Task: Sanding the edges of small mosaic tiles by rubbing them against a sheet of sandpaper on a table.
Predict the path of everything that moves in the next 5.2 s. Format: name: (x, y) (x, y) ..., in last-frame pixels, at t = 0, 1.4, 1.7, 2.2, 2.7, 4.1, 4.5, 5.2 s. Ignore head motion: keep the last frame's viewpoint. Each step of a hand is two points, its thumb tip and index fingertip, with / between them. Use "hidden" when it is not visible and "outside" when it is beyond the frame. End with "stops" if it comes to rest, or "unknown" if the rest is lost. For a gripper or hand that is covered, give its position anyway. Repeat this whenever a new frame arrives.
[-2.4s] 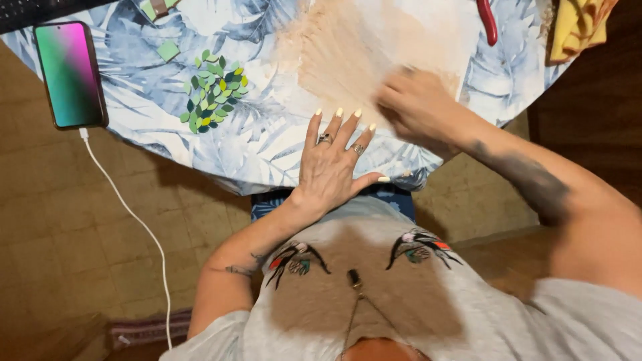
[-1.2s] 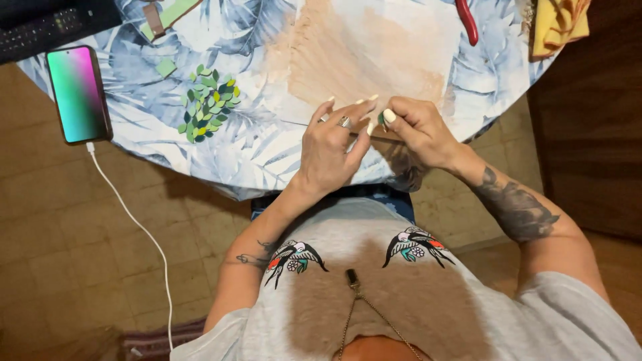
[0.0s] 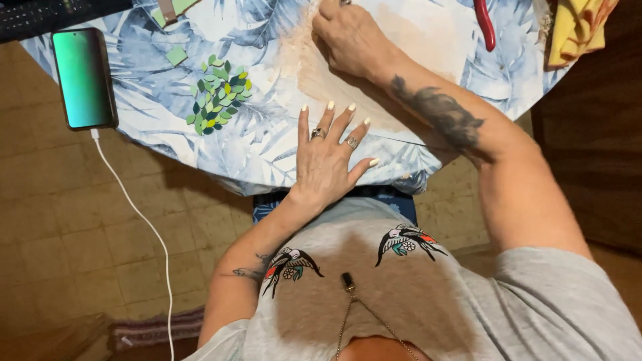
left hand: (373, 159)/(366, 124) (394, 132)/(397, 114) (393, 128)/(393, 115) (381, 153)/(372, 121) (377, 158)/(368, 121) (390, 131)/(390, 120) (388, 136)/(380, 133) (375, 158)/(371, 123)
right hand: (318, 32)/(326, 31) (400, 119)/(406, 127) (401, 114)/(406, 126) (407, 114)/(411, 111) (396, 120)/(407, 118) (398, 115)/(402, 125) (398, 114)/(404, 126) (331, 57)/(344, 61)

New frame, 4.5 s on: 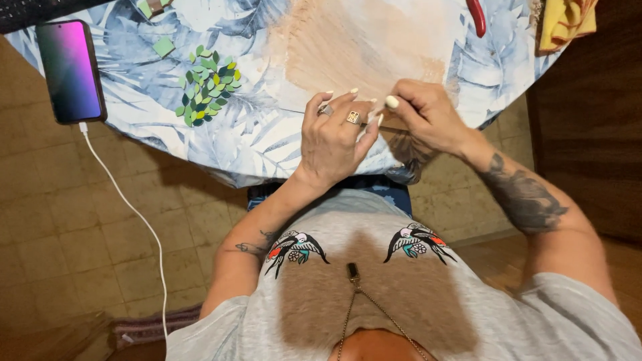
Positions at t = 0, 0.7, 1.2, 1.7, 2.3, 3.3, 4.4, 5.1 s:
left hand: (377, 120)/(369, 117) (366, 144)/(361, 109) (370, 146)/(360, 110) (372, 149)/(361, 111) (373, 149)/(363, 112) (354, 146)/(348, 116) (352, 155)/(344, 117) (361, 121)/(366, 94)
right hand: (387, 98)/(394, 111) (320, 43)/(333, 47) (304, 36)/(317, 39) (391, 107)/(399, 102) (442, 93)/(446, 107) (418, 109)/(427, 114) (300, 43)/(305, 42) (366, 104)/(374, 116)

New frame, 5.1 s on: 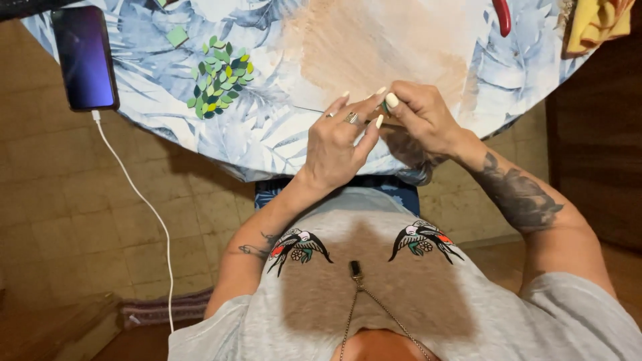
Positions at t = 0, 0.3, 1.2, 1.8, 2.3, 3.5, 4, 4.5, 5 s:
left hand: (378, 121)/(386, 94) (373, 116)/(378, 100) (363, 151)/(360, 115) (366, 154)/(358, 114) (367, 159)/(356, 116) (385, 119)/(377, 112) (374, 150)/(369, 116) (375, 159)/(365, 115) (375, 161)/(365, 115)
right hand: (384, 104)/(392, 116) (378, 103)/(387, 117) (323, 20)/(320, 24) (314, 47)/(332, 53) (417, 125)/(413, 110) (387, 107)/(395, 120) (439, 112)/(444, 113) (352, 81)/(369, 86) (332, 41)/(326, 35)

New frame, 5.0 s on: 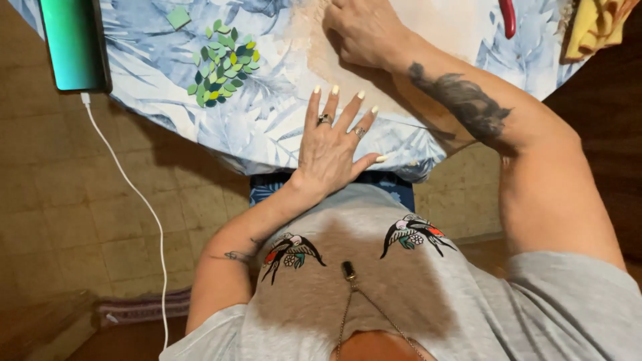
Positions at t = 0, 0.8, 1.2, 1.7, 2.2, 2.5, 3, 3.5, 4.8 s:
left hand: (382, 156)/(374, 110) (378, 156)/(371, 113) (372, 101)/(374, 82) (373, 135)/(372, 108) (371, 143)/(370, 109) (373, 145)/(368, 107) (373, 147)/(370, 110) (390, 98)/(389, 84) (371, 103)/(386, 87)
right hand: (341, 32)/(335, 26) (387, 51)/(391, 56) (382, 75)/(387, 101) (426, 104)/(434, 108) (359, 60)/(368, 64) (411, 100)/(412, 106) (424, 119)/(434, 112) (383, 95)/(373, 112) (381, 101)/(375, 113)

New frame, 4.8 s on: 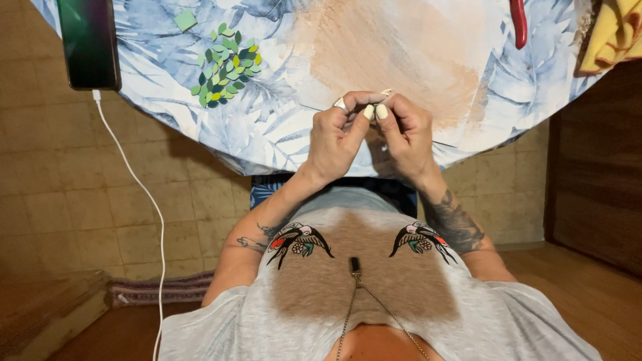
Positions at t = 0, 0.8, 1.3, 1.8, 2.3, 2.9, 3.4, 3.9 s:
left hand: (366, 110)/(382, 94) (374, 144)/(376, 112) (372, 112)/(385, 85) (377, 105)/(389, 97) (374, 115)/(395, 97) (371, 127)/(389, 102) (373, 131)/(379, 97) (372, 129)/(379, 92)
right hand: (379, 107)/(373, 119) (377, 83)/(390, 86) (384, 103)/(377, 114) (383, 110)/(374, 125) (392, 112)/(380, 127) (389, 106)/(389, 119) (390, 96)/(401, 116) (401, 102)/(394, 108)

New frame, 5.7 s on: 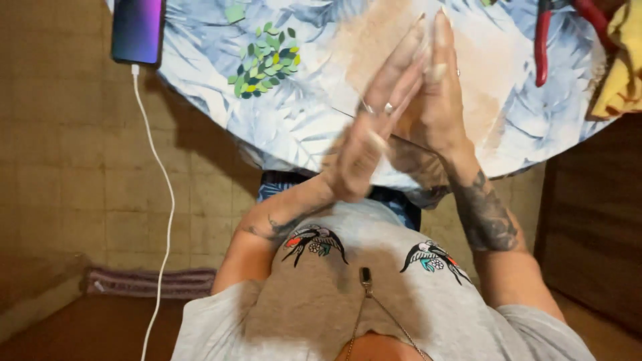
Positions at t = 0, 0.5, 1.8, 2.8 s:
left hand: (382, 135)/(413, 56) (415, 190)/(466, 124) (476, 163)/(514, 111) (440, 136)/(487, 71)
right hand: (424, 76)/(427, 28) (511, 122)/(526, 45) (543, 148)/(514, 50) (508, 81)/(481, 69)

